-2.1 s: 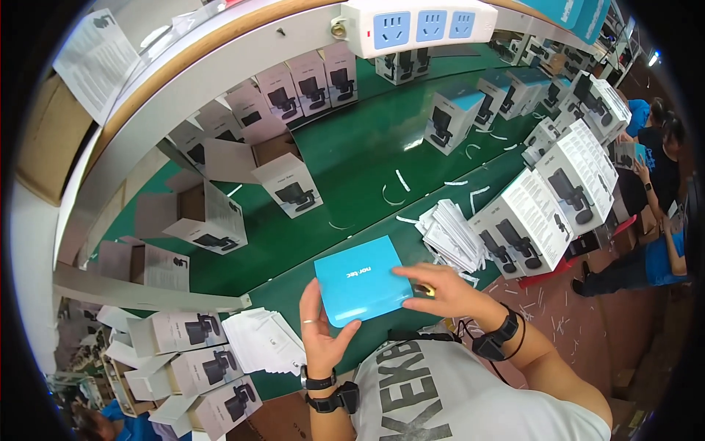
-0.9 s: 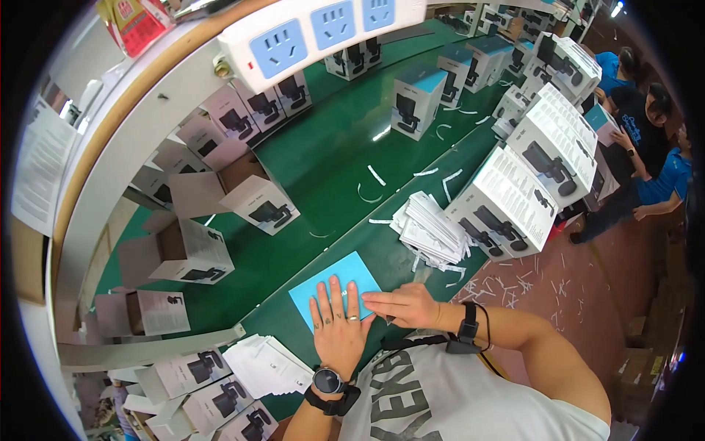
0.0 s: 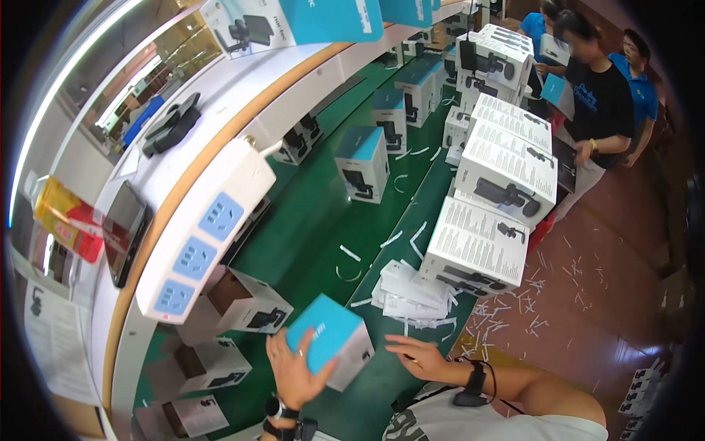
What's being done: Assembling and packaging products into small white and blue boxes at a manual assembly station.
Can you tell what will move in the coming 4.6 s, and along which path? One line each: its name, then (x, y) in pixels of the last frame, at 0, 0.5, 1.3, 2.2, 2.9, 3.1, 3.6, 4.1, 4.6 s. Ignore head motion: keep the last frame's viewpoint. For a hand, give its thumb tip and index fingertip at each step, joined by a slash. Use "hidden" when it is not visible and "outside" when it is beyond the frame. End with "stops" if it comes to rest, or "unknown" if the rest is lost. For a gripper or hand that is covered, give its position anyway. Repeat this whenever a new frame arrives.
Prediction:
white and blue product box: (331, 342) (343, 194) (325, 231) stops
white and blue product box: (248, 303) (248, 303) (333, 384) (353, 386) (350, 392) (352, 390) (348, 389) hidden hidden
small yellow-handled tool: (410, 359) (444, 351) hidden hidden (395, 378) (400, 377) (380, 366) (369, 355) (369, 373)
white instruction leaflet: hidden hidden outside outside (314, 427) hidden hidden hidden hidden
left hand: (334, 362)/(311, 328) (318, 227)/(306, 205) (335, 434)/(334, 425) outside (332, 433)/(303, 427) (333, 434)/(303, 431) (382, 402)/(348, 389) unknown
right hand: (399, 363)/(387, 353) (433, 355)/(428, 351) (357, 378)/(356, 354) (381, 385)/(376, 364) (381, 394)/(376, 366) (390, 396)/(381, 370) (372, 377)/(370, 362) (361, 359)/(364, 355) (360, 373)/(362, 365)

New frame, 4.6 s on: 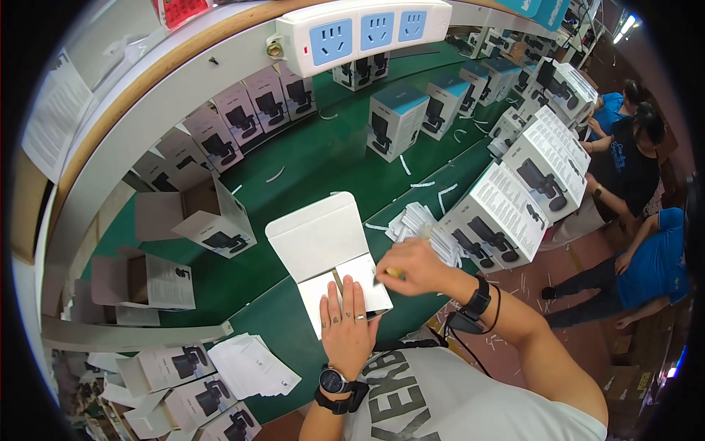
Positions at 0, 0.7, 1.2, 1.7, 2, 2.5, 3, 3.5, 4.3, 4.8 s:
white and blue product box: hidden (346, 285) (342, 299) (347, 306) (349, 298) (348, 295) (342, 295) (346, 286) (380, 143) (385, 111)
small yellow-handled tool: (389, 273) (426, 305) (390, 277) (398, 302) (405, 315) (398, 317) (391, 318) (392, 302) (427, 281) (414, 308)
right hand: (379, 271)/(384, 261) (415, 307)/(420, 300) (366, 249)/(352, 239) (387, 328)/(373, 293) (392, 322)/(384, 299) (391, 322)/(383, 303) (387, 323)/(381, 305) (368, 317)/(376, 289) (414, 283)/(409, 276) (405, 309)/(397, 306)

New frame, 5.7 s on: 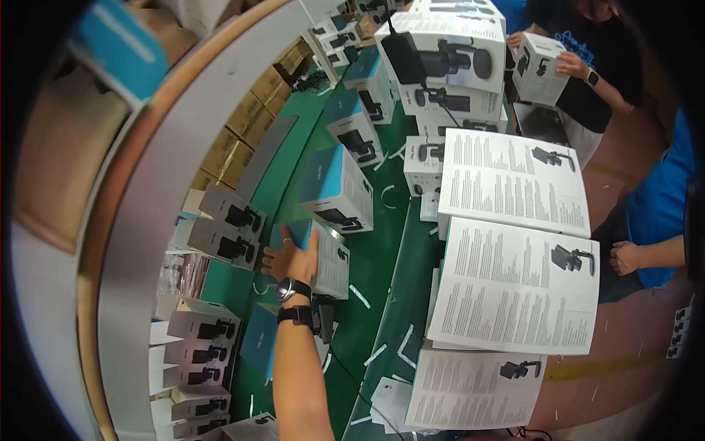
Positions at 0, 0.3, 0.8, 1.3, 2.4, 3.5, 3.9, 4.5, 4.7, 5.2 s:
white and blue product box: (317, 259) (321, 249) (310, 316) stops
white and blue product box: (271, 342) (271, 342) (292, 369) outside stops
white and blue product box: hidden hidden hidden (272, 439) outside outside outside outside outside outside
left hand: (314, 237)/(276, 227) (322, 222)/(283, 222) (299, 336)/(267, 315) outside outside outside outside outside outside outside
right hand: outside outside/(450, 437) outside outside outside outside outside outside outside outside

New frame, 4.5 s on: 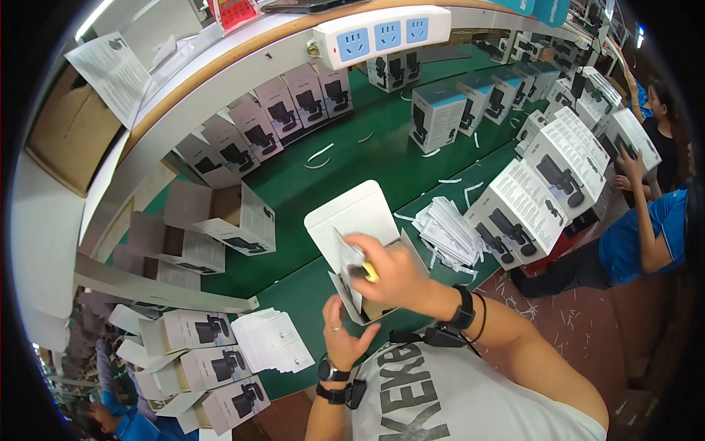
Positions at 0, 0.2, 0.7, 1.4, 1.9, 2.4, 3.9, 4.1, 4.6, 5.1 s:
small yellow-handled tool: (366, 271) (369, 316) (426, 269) (412, 240) (420, 240) (424, 244) (435, 276) (427, 288) (423, 295) (418, 305)
left hand: (370, 324)/(344, 301) (340, 367)/(327, 344) (396, 322)/(376, 282) (394, 307)/(393, 267) (394, 307)/(394, 268) (394, 306)/(392, 267) (369, 309)/(353, 287) (366, 312)/(355, 295) (367, 316)/(361, 291) (398, 301)/(391, 268)
right hand: (346, 277)/(344, 239) (368, 321)/(356, 291) (409, 281)/(419, 267) (411, 243)/(416, 240) (411, 242)/(416, 240) (413, 250)/(418, 245) (419, 294)/(409, 270) (417, 292)/(409, 271) (420, 293)/(410, 276) (417, 298)/(404, 288)

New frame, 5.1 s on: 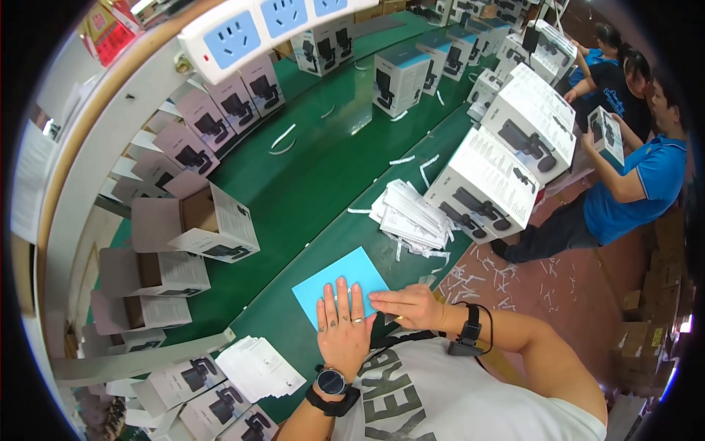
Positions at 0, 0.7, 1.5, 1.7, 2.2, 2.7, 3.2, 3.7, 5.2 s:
white and blue product box: (340, 289) (345, 277) (359, 103) (362, 114) stops
white and blue product box: (216, 224) (216, 224) (216, 224) (216, 224) (245, 206) (327, 290) (344, 293) (342, 295) (339, 285)
small yellow-handled tool: (393, 319) (406, 291) (436, 282) (425, 283) (365, 278) hidden hidden hidden (368, 244)
white instruction leaflet: hidden hidden hidden hidden hidden (252, 391) (262, 368) (257, 365) hidden
left hand: (371, 317)/(355, 287) (342, 322)/(327, 277) (333, 121)/(319, 103) (327, 123)/(311, 106) (218, 229)/(216, 222) (248, 355)/(238, 345) (263, 367)/(254, 374) (257, 368)/(208, 334) (383, 310)/(356, 275)
right hand: (391, 310)/(375, 306) (393, 293)/(380, 289) (424, 280)/(418, 276) (417, 284)/(412, 279) (359, 281)/(352, 274) (366, 289)/(370, 258) (389, 291)/(385, 264) (382, 297)/(382, 267) (372, 250)/(376, 246)

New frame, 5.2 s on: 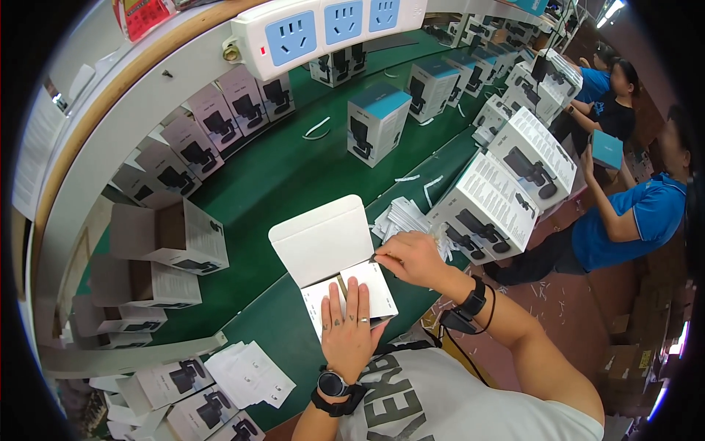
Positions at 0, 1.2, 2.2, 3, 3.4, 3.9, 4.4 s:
small yellow-handled tool: (377, 257) (349, 293) (417, 269) (410, 309) (400, 316) (398, 332) (396, 310)
left hand: (386, 323)/(362, 288) (378, 333)/(366, 306) (367, 336)/(368, 307) (342, 342)/(323, 321) (343, 346)/(327, 322) (376, 331)/(363, 298) (357, 331)/(344, 298)
right hand: (379, 263)/(385, 259) (355, 300)/(355, 288) (406, 271)/(403, 251) (389, 322)/(381, 293) (392, 320)/(384, 300) (391, 328)/(380, 320) (382, 315)/(375, 305)

